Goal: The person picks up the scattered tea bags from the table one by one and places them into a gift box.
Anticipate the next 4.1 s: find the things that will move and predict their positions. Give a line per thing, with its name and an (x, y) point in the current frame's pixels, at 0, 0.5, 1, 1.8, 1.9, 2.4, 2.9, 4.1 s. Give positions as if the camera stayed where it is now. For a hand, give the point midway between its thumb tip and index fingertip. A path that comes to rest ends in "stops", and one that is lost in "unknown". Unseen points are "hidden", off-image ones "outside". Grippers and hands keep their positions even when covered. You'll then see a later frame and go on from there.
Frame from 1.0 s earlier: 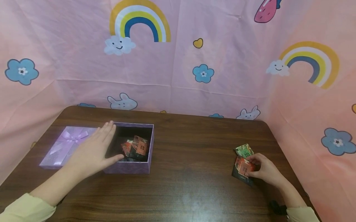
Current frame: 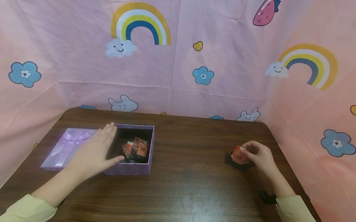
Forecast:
red and black tea bag: (238, 158) (225, 145) (204, 135) (176, 124) (172, 124) (153, 124) (137, 132) (133, 151)
right hand: (237, 149) (223, 138) (202, 127) (175, 115) (171, 115) (151, 114) (135, 122) (131, 141)

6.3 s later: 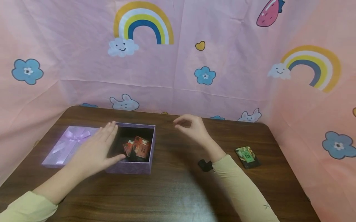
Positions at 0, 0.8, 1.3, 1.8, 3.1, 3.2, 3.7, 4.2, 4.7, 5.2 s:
right hand: (169, 125) (199, 125) (216, 127) (230, 131) (245, 146) (245, 146) (243, 149) (240, 151) (241, 151) (240, 148)

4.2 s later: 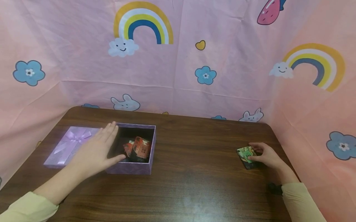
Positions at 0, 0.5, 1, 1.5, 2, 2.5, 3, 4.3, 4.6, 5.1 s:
green and black tea bag: (248, 157) (247, 158) (247, 156) (245, 152) (237, 144) (224, 136) (209, 132) (161, 123) (151, 123) (138, 129)
right hand: (242, 151) (243, 152) (242, 149) (242, 141) (236, 134) (226, 127) (212, 121) (167, 113) (157, 114) (144, 119)

